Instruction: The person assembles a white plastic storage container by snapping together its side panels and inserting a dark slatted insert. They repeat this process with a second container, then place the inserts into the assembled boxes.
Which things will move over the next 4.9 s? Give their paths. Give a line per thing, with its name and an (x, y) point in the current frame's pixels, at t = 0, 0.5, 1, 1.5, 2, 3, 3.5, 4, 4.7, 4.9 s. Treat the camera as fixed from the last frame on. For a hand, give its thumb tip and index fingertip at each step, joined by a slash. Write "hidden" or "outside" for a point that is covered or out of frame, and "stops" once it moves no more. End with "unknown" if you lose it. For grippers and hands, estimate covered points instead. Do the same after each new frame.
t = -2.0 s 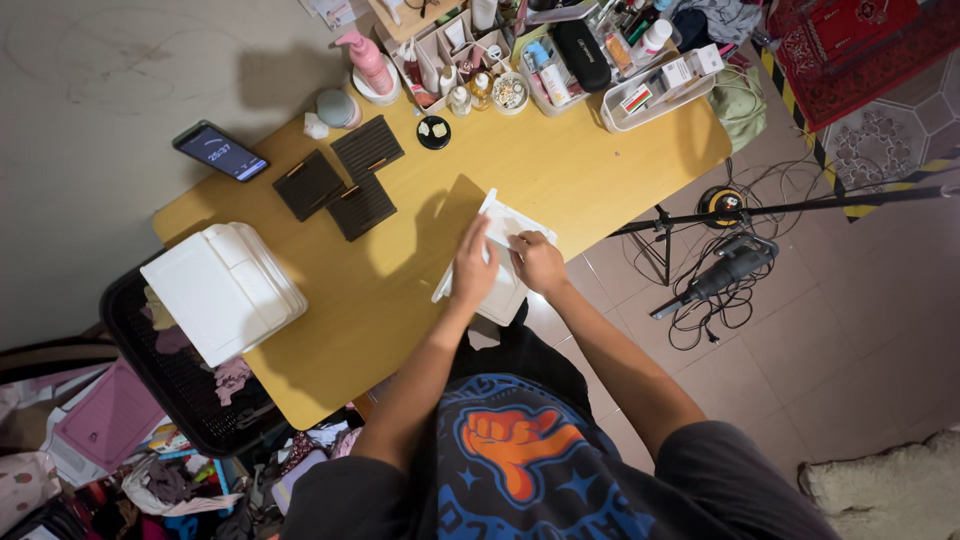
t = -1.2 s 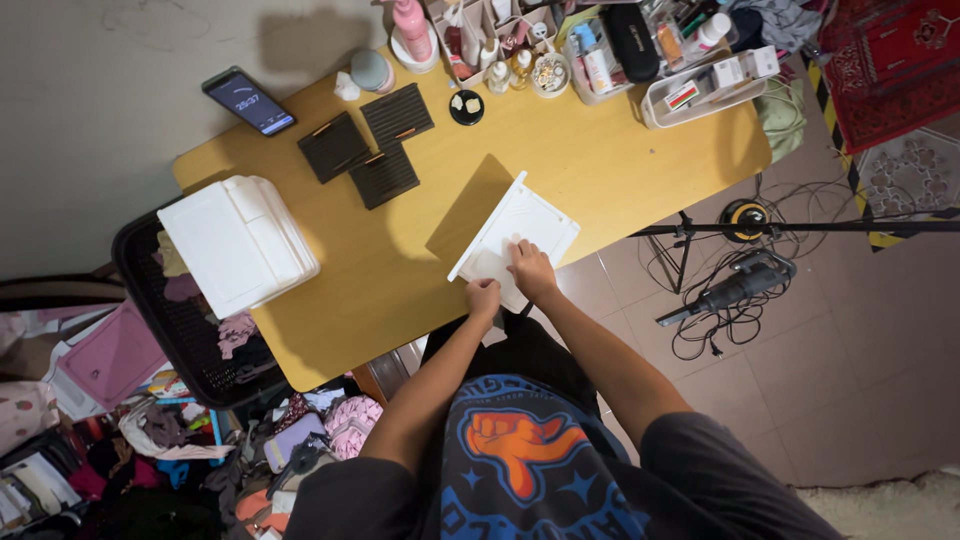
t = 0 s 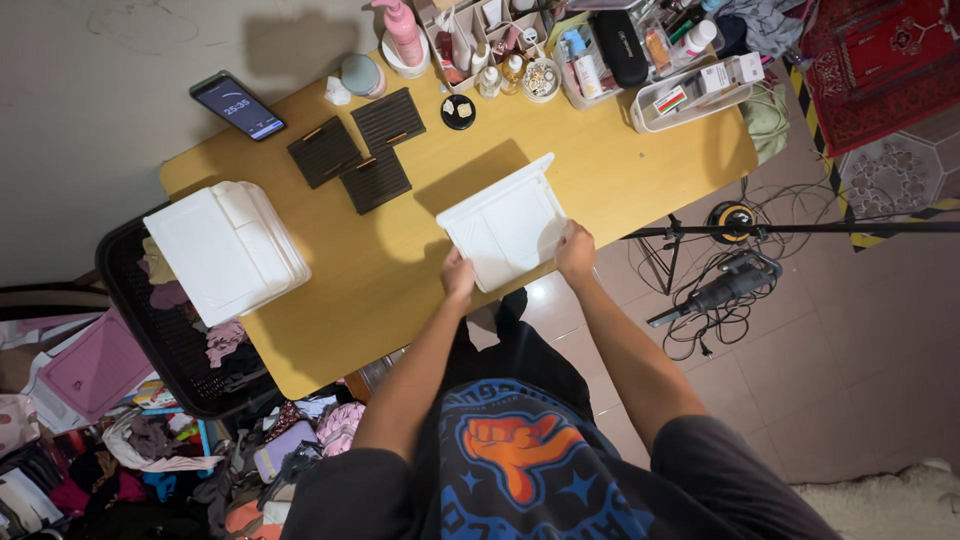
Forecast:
white plastic folding storage box: (504, 226) (509, 208) (511, 209) (509, 215) (509, 212) (512, 215) (501, 253) (450, 295) (315, 369) (287, 391)
left hand: (469, 263)/(466, 240) (458, 214)/(456, 195) (457, 161)/(454, 174) (456, 220)/(449, 211) (458, 225)/(454, 217) (463, 229)/(456, 220) (454, 287)/(453, 275) (424, 358)/(420, 328) (290, 423)/(313, 394) (242, 436)/(264, 407)
right hand: (564, 238)/(569, 219) (558, 241)/(562, 233) (585, 154)/(578, 159) (569, 214)/(575, 209) (556, 231)/(567, 218) (562, 223)/(560, 217) (568, 238)/(568, 224) (523, 267)/(530, 237) (356, 385)/(354, 356) (330, 395)/(326, 365)

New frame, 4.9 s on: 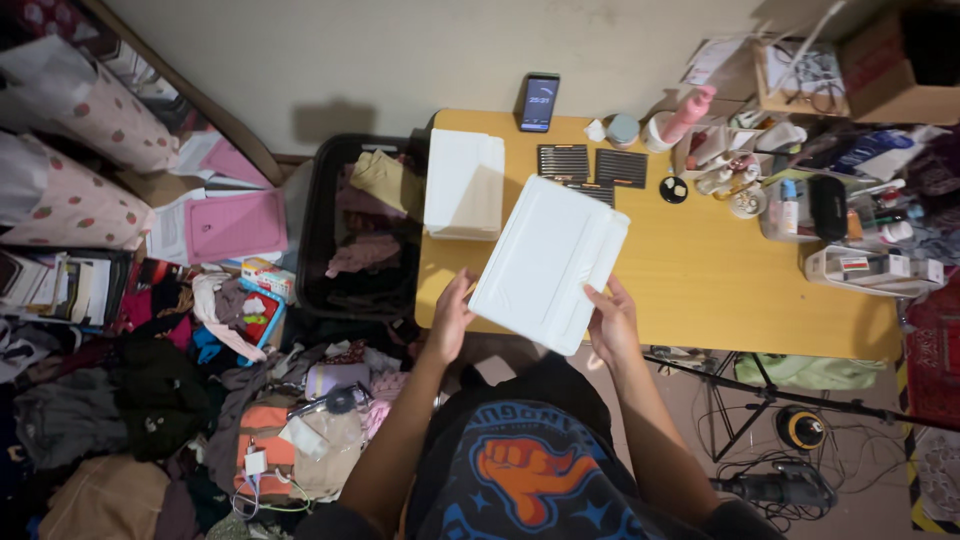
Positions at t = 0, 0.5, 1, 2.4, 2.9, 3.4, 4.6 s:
white plastic folding storage box: (549, 264) (486, 227) (452, 184) (455, 183) (465, 183) (461, 191) (536, 182)
left hand: (460, 280)/(476, 273) (449, 248)/(447, 238) (421, 203)/(409, 195) (419, 197)/(437, 200) (404, 199)/(420, 201) (426, 215)/(427, 214) (476, 197)/(478, 180)
right hand: (588, 288)/(588, 266) (520, 243)/(527, 236) (480, 197)/(483, 194) (497, 195)/(487, 199) (531, 207)/(535, 206) (496, 220)/(510, 215) (567, 230)/(582, 218)

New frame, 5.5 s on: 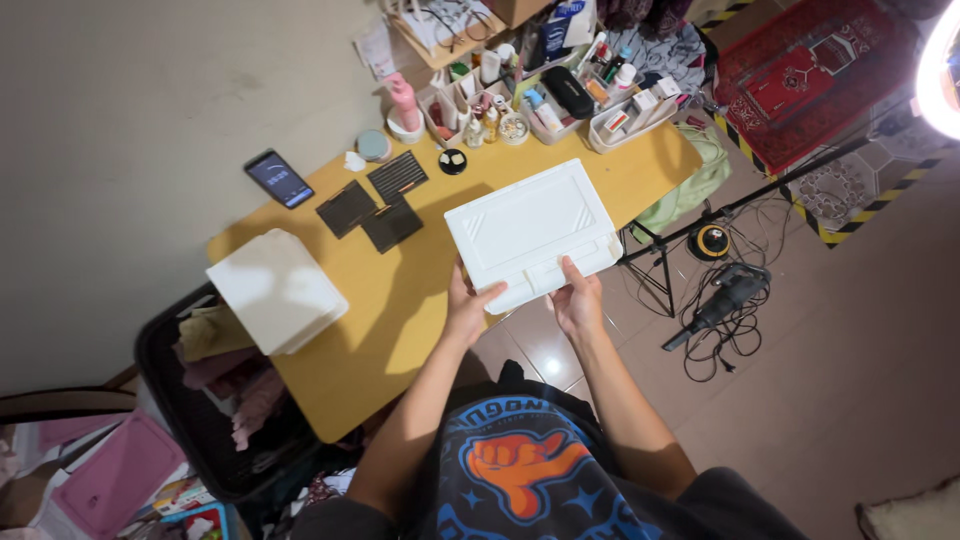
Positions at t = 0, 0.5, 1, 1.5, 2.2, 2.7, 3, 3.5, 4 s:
left hand: (503, 286)/(470, 247) (499, 273)/(477, 235) (497, 258)/(482, 224) (501, 264)/(484, 237) (498, 262)/(475, 231) (482, 224)/(472, 215) (475, 207)/(474, 203) (475, 207)/(472, 215) (474, 209)/(475, 214)
right hand: (567, 260)/(562, 253) (611, 236)/(608, 228) (577, 242)/(577, 235) (568, 246)/(567, 240) (566, 246)/(571, 244) (577, 228)/(579, 215) (572, 211)/(572, 210) stops

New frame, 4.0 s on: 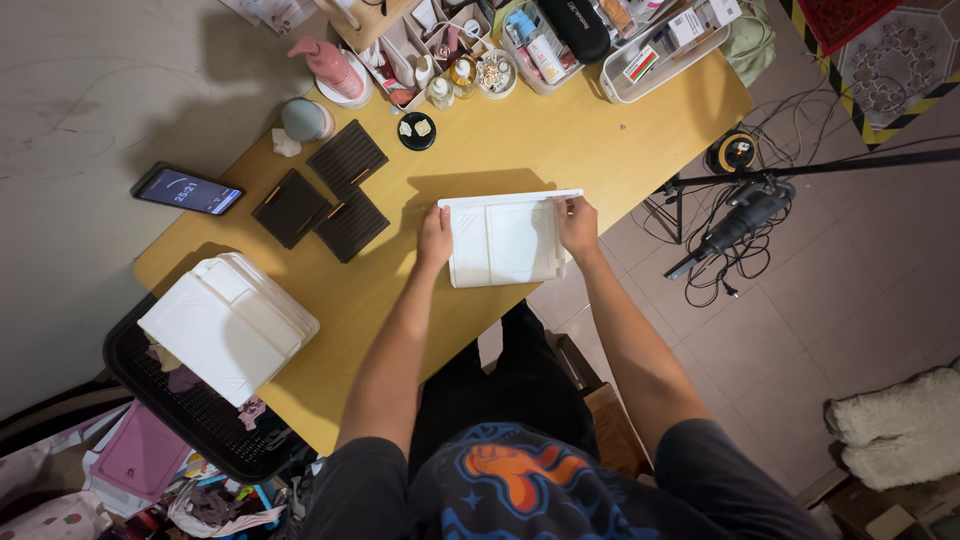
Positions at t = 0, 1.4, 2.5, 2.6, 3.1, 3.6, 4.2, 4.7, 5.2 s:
white plastic folding storage box: (507, 240) (508, 233) (509, 256) (509, 255) (508, 255) (509, 257) (509, 256) (509, 254) (517, 257)
left hand: (445, 208)/(449, 208) (531, 252)/(521, 238) (525, 244)/(513, 242) (523, 243)/(512, 242) (529, 244)/(517, 235) (536, 242)/(521, 234) (539, 241)/(518, 232) (538, 235)/(524, 232) (578, 250)/(570, 227)
right hand: (561, 198)/(562, 201) (565, 255)/(580, 236) (569, 242)/(571, 236) (568, 242)/(569, 236) (566, 245)/(565, 232) (567, 245)/(566, 233) (568, 240)/(567, 226) (572, 241)/(573, 225) (596, 250)/(595, 235)

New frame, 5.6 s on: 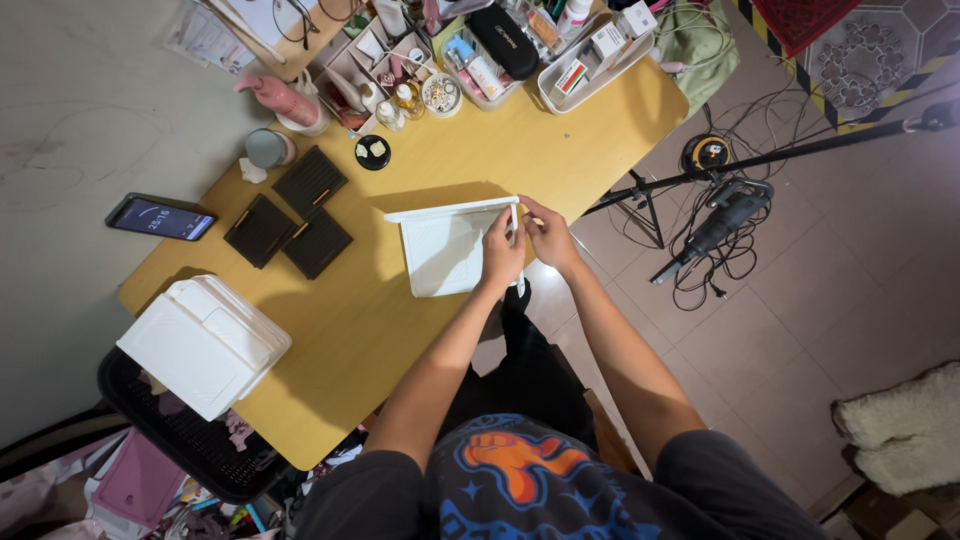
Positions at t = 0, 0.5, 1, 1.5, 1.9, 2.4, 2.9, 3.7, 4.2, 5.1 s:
left hand: (522, 227)/(512, 204) (520, 228)/(508, 200) (520, 226)/(512, 200) (505, 230)/(501, 203) (514, 226)/(506, 197) (516, 224)/(507, 192) (515, 227)/(516, 211) (524, 225)/(507, 197) (519, 233)/(506, 205) (442, 245)/(414, 232)
right hand: (528, 219)/(520, 198) (527, 220)/(517, 201) (527, 220)/(517, 200) (527, 226)/(518, 200) (522, 227)/(511, 202) (527, 221)/(510, 192) (531, 225)/(509, 192) (527, 222)/(506, 199) (527, 222)/(507, 199) (508, 266)/(521, 241)

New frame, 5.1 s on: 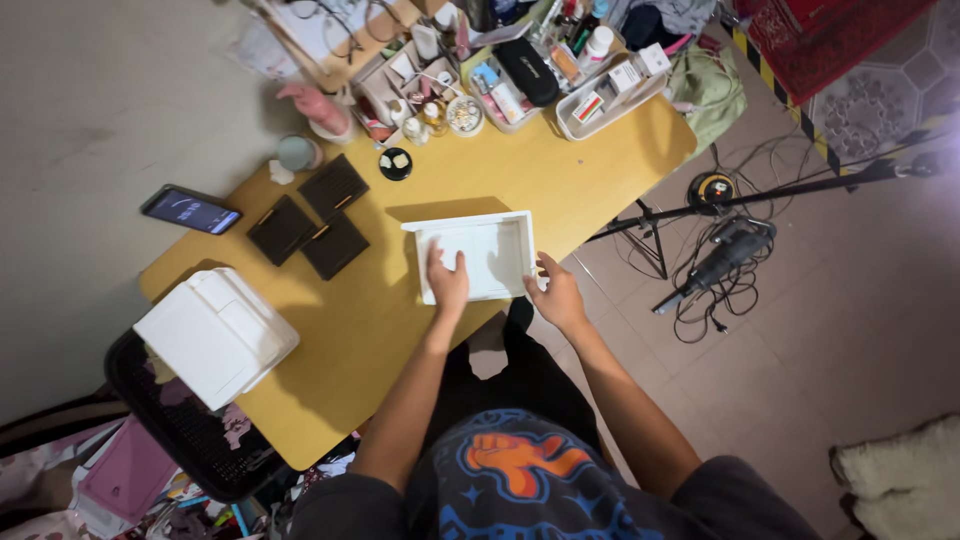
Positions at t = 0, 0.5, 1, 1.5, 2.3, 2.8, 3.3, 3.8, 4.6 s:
white plastic folding storage box: (474, 258) (472, 248) (504, 224) (517, 225) (522, 228) (524, 221) (530, 219) stops
left hand: (461, 254)/(435, 240) (413, 243)/(401, 227) (447, 260)/(441, 253) (452, 265)/(449, 257) (456, 270)/(453, 262) (460, 258)/(461, 252) (466, 255)/(466, 253) stops
right hand: (526, 277)/(540, 254) (542, 251)/(539, 230) (562, 187)/(547, 169) (524, 240)/(526, 213) (523, 241)/(524, 229) (504, 282)/(501, 271) (485, 277)/(484, 263) (482, 269)/(481, 261) (478, 268)/(478, 260)

